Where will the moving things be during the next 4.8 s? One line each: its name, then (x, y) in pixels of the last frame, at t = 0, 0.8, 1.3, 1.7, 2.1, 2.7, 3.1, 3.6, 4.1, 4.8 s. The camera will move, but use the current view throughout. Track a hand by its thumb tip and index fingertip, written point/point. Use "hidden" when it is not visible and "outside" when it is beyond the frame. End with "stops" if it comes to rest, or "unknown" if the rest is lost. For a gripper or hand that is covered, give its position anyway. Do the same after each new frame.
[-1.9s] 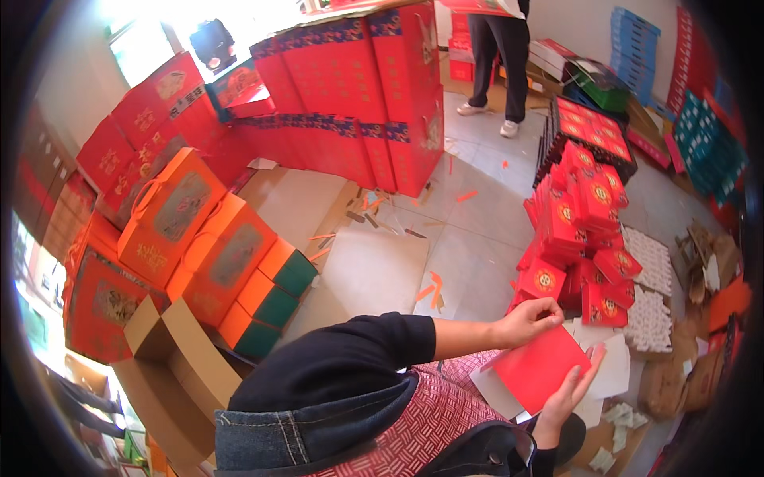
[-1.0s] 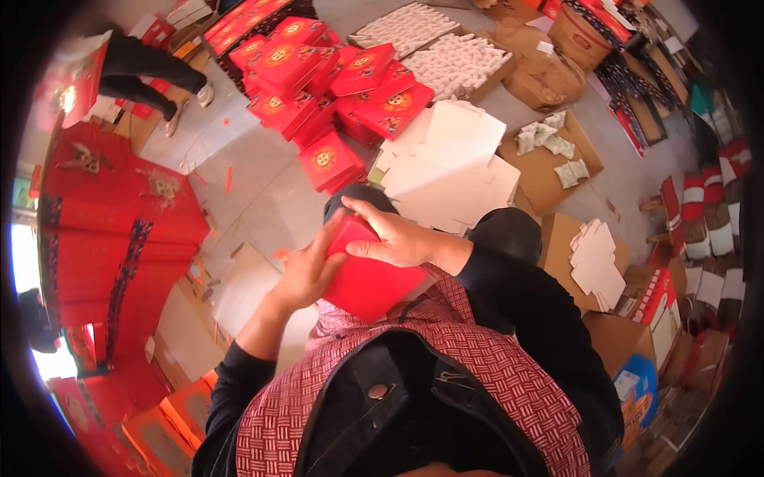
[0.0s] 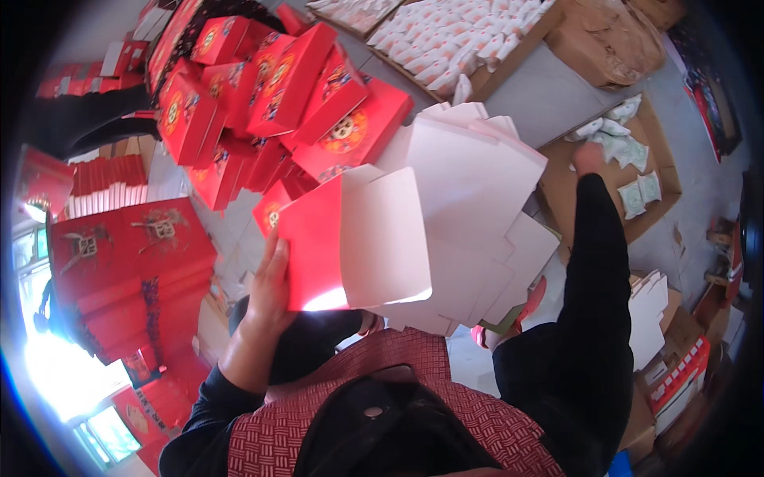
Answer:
red gift box: (340, 242) (251, 302) (289, 414) (300, 400) (309, 409) (293, 434) (290, 433) (292, 436) (298, 433) (302, 438)
left hand: (280, 240)/(293, 221) (228, 324)/(222, 291) (256, 417)/(241, 391) (257, 387)/(267, 364) (267, 378)/(282, 370) (256, 405)/(268, 402) (255, 406)/(246, 391) (261, 409)/(265, 401) (261, 407)/(268, 400) (290, 433)/(278, 421)
right hand: (575, 152)/(579, 154) outside (323, 419)/(311, 398) (324, 415)/(314, 386) (329, 414)/(323, 398) (271, 418)/(274, 400) (278, 414)/(269, 397) (273, 417)/(272, 407) (299, 419)/(298, 405) (301, 425)/(301, 412)

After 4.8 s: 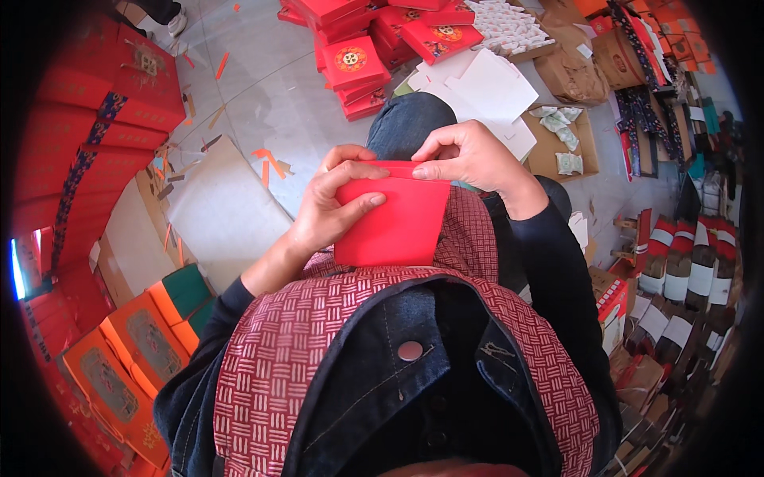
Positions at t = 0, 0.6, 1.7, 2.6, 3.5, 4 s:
red gift box: (393, 216) (388, 211) (394, 214) (389, 217) (390, 220) (376, 198)
left hand: (383, 203)/(382, 176) (378, 193)/(373, 173) (385, 191)/(372, 154) (337, 179)/(359, 170) (342, 178)/(363, 174) (328, 153)/(341, 148)
right hand: (420, 174)/(417, 163) (439, 161)/(433, 146) (452, 178)/(447, 175) (446, 188)/(440, 179) (441, 188)/(432, 182) (449, 170)/(451, 130)

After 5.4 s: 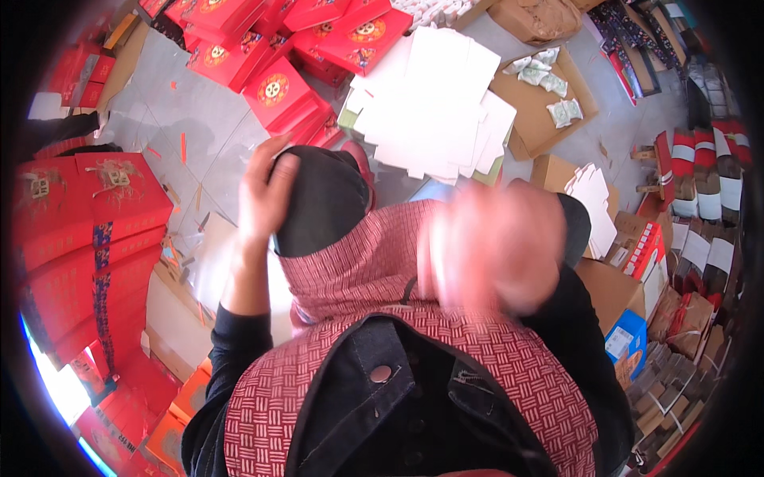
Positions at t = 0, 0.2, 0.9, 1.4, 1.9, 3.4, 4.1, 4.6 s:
red gift box: (432, 95) (432, 95) (431, 109) (373, 269) (371, 205) (409, 315) stops
left hand: (294, 159)/(289, 139) (306, 173)/(300, 151) (323, 168)/(316, 143) (143, 237)/(171, 178) (264, 218)/(261, 166) (403, 306)/(410, 275) (411, 301)/(412, 272) (409, 310)/(408, 281)
right hand: (490, 252)/(469, 268) (423, 154)/(430, 146) (446, 131)/(455, 129) (444, 303)/(437, 301) (466, 147)/(461, 140) (429, 291)/(398, 244) (442, 305)/(417, 250) (435, 288)/(407, 244)

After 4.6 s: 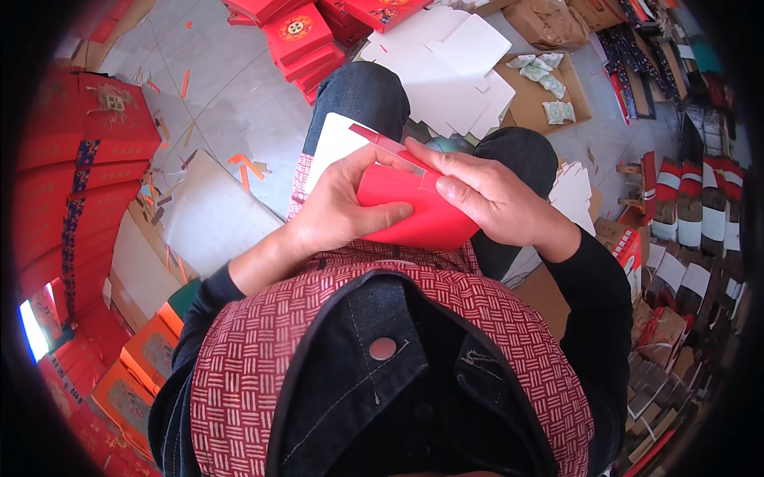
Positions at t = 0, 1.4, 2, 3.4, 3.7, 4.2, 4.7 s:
red gift box: (409, 203) (405, 201) (409, 157) (364, 185) (359, 183) stops
left hand: (410, 209)/(411, 180) (391, 169)/(403, 164) (367, 109)/(349, 89) (317, 127)/(334, 124) (309, 131)/(303, 111) (320, 147)/(322, 112) (309, 135)/(322, 123)
right hand: (441, 182)/(414, 142) (460, 202)/(423, 164) (460, 164)/(443, 92) (379, 113)/(365, 109) (371, 123)/(356, 104) (373, 122)/(358, 108) (419, 118)/(406, 105)

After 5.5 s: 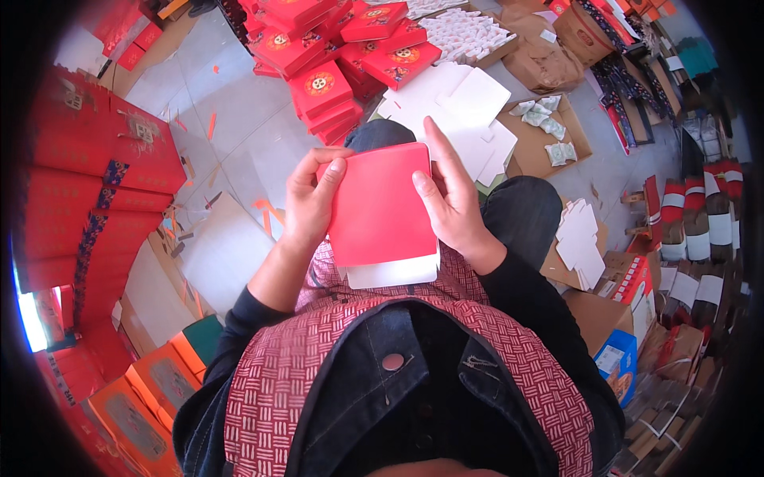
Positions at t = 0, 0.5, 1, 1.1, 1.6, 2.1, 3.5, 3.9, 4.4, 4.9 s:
red gift box: (382, 209) (389, 216) (387, 226) (386, 228) (387, 232) (389, 234) (411, 92) (415, 94) (412, 91) (416, 98)
left hand: (341, 162)/(349, 157) (344, 169)/(353, 164) (358, 206)/(354, 191) (358, 209)/(353, 194) (362, 212)/(358, 199) (366, 203)/(365, 194) (387, 81)/(369, 56) (385, 82)/(368, 54) (382, 81)/(363, 54) (386, 91)/(370, 65)
right hand: (420, 175)/(430, 132) (438, 180)/(443, 160) (435, 192)/(431, 167) (432, 197)/(426, 169) (450, 192)/(428, 178) (441, 191)/(417, 189) (539, 185)/(524, 178) (523, 183)/(508, 175) (510, 186)/(499, 178) (504, 177)/(495, 169)

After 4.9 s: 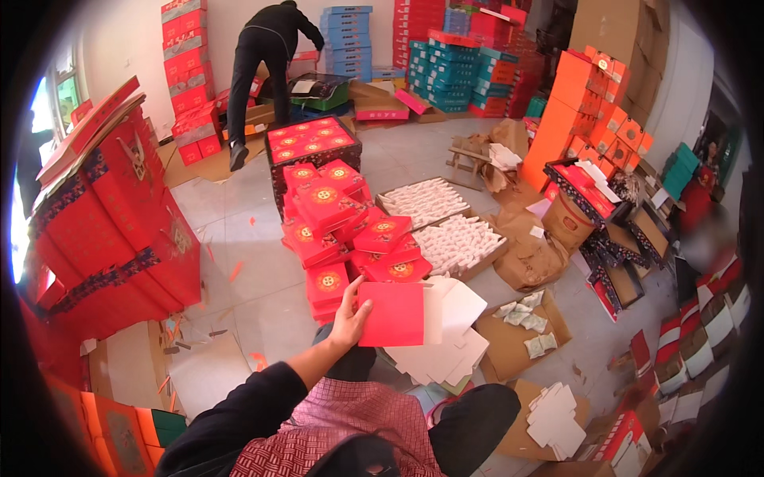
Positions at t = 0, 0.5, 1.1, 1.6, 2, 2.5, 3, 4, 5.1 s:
red gift box: (393, 314) (392, 314) (389, 317) (398, 308) (415, 305) (397, 289) (418, 278) (358, 397) (356, 403)
bunch of white sachets: hidden hidden hidden hidden (448, 274) (452, 271) (466, 271) hidden hidden
left hand: (370, 306)/(362, 282) (371, 301)/(364, 277) (365, 303)/(358, 278) (376, 295)/(369, 273) (393, 289)/(387, 273) (374, 278)/(362, 267) (382, 269)/(374, 254) (330, 362)/(345, 365) (330, 369)/(343, 373)
right hand: (455, 379)/(450, 372) (475, 389)/(471, 381) (557, 385)/(555, 369) unknown

